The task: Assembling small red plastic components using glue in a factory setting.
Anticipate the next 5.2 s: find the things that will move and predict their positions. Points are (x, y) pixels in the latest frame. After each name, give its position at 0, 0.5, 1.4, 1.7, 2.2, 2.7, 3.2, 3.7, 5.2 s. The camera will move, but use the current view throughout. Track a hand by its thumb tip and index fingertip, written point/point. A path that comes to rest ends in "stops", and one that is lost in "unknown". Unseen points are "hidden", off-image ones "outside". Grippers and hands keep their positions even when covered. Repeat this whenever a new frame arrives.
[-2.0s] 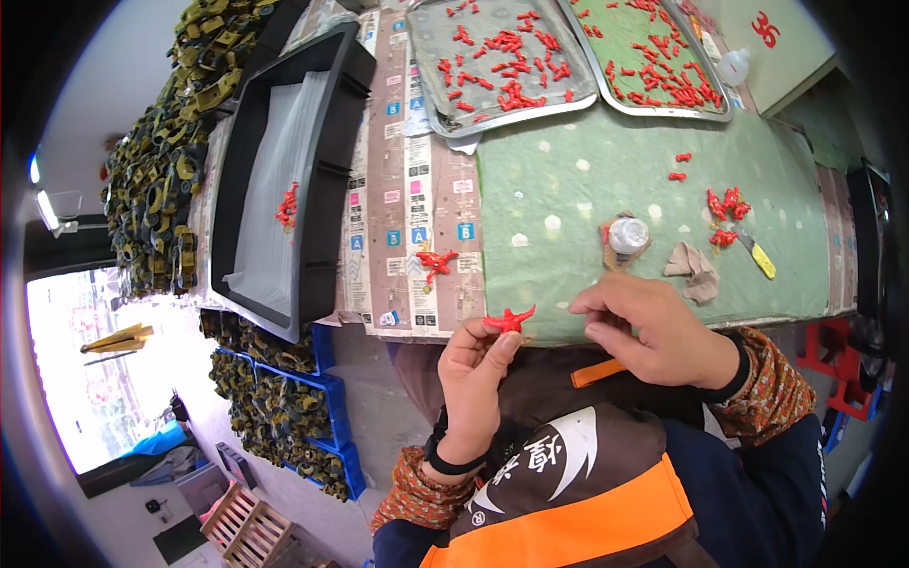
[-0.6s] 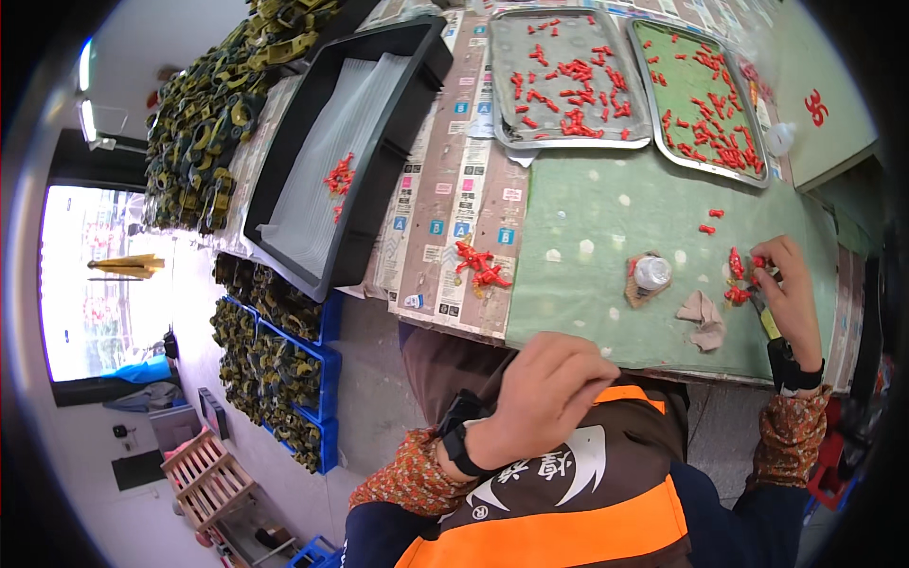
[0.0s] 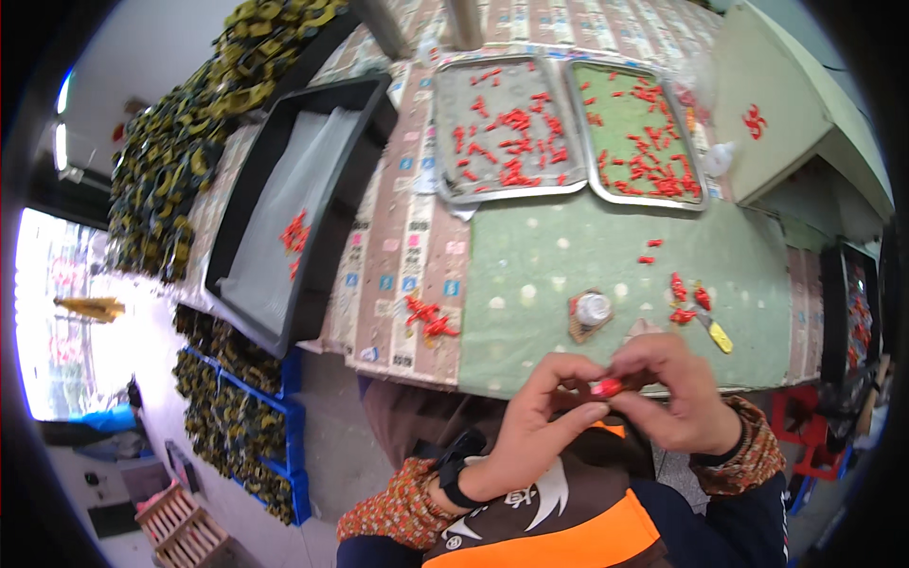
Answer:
red plastic figure body: (606, 388) (560, 373) (497, 353) (506, 355) stops
small red plastic limb: hidden hidden (615, 210) (625, 276) stops
white glue squeeze bottle: (719, 159) (719, 159) (719, 159) (719, 159) (721, 159) (725, 176) (649, 311) (642, 312) (717, 160)
left hand: (598, 409)/(595, 370) (560, 388)/(560, 367) (499, 366)/(503, 344) (506, 365)/(507, 344) stops
right hand: (620, 397)/(623, 354) (597, 378)/(589, 355) (628, 211)/(629, 204) (651, 268)/(646, 257) (715, 165)/(730, 151) (716, 175)/(721, 164) (655, 332)/(656, 298) (653, 333)/(651, 300) (726, 190)/(731, 180)

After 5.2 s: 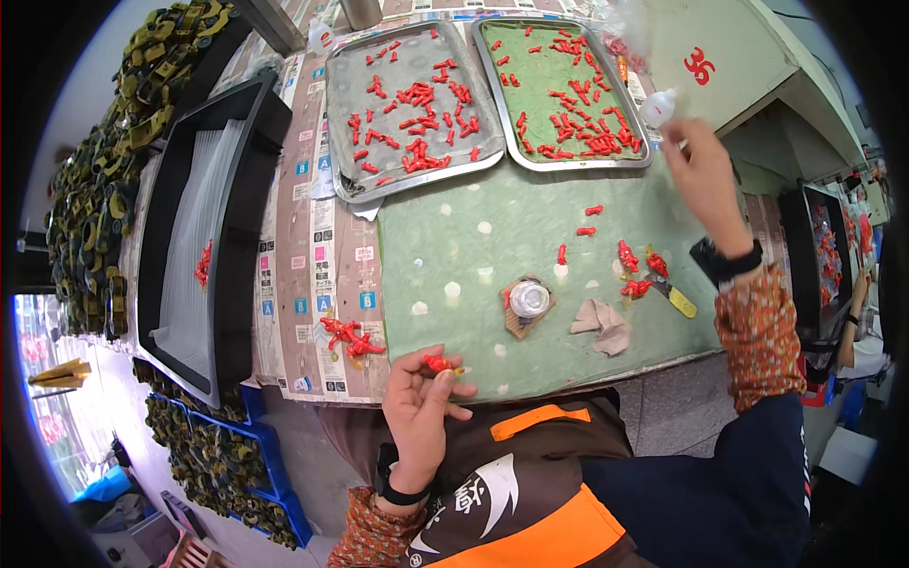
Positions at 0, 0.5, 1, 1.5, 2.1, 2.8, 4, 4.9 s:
red plastic figure body: (439, 364) (440, 365) (441, 366) (448, 368) (504, 388) (495, 404) (468, 379) (452, 386)
small red plastic limb: (561, 254) (561, 254) (563, 255) (564, 256) (511, 398) (512, 406) (557, 305) (560, 309)
right hand: (669, 141)/(674, 130) (600, 246)/(599, 239) (571, 253)/(577, 244) (581, 260)/(578, 247) (536, 404)/(533, 400) (525, 400)/(523, 402) (576, 302)/(574, 297) (575, 304)/(576, 300)

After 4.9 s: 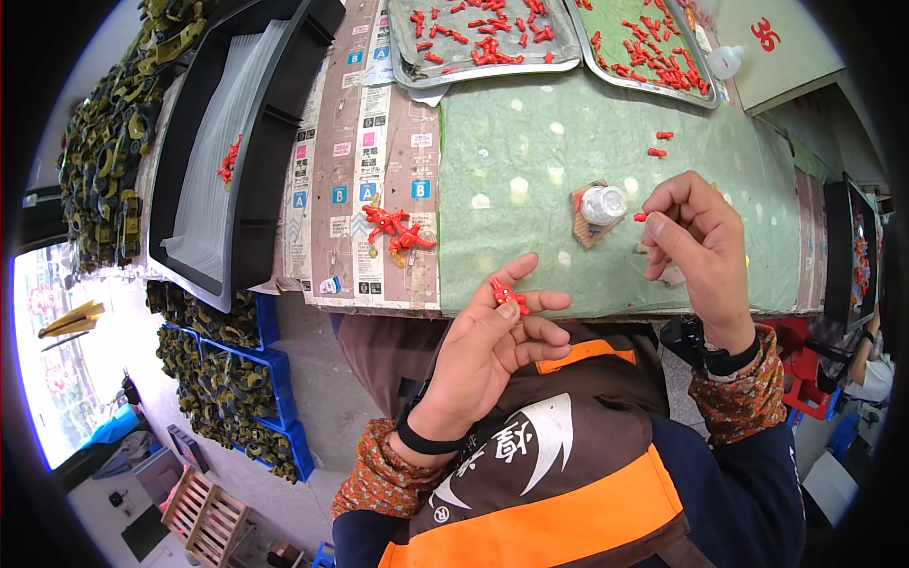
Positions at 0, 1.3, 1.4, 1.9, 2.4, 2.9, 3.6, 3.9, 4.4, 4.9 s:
red plastic figure body: (507, 295) (536, 306) (536, 306) (532, 302) (536, 308) (539, 310) (535, 318) (537, 323) (538, 331) (540, 339)
small red plastic limb: (641, 216) (628, 204) (627, 203) (631, 203) (638, 209) (638, 216) (562, 320) (556, 324) (553, 332) (551, 339)
left hand: (512, 299)/(533, 265) (534, 318)/(535, 292) (534, 318)/(535, 292) (530, 316)/(530, 292) (536, 322)/(532, 298) (540, 324)/(536, 299) (538, 330)/(527, 306) (536, 335)/(524, 313) (537, 337)/(525, 320) (531, 336)/(539, 329)
right hand: (653, 217)/(653, 213) (642, 208)/(646, 207) (642, 208)/(645, 206) (648, 212)/(649, 204) (651, 214)/(656, 210) (651, 220)/(655, 217) (578, 319)/(581, 311) (570, 325)/(572, 318) (565, 331)/(569, 325) (559, 341)/(566, 334)

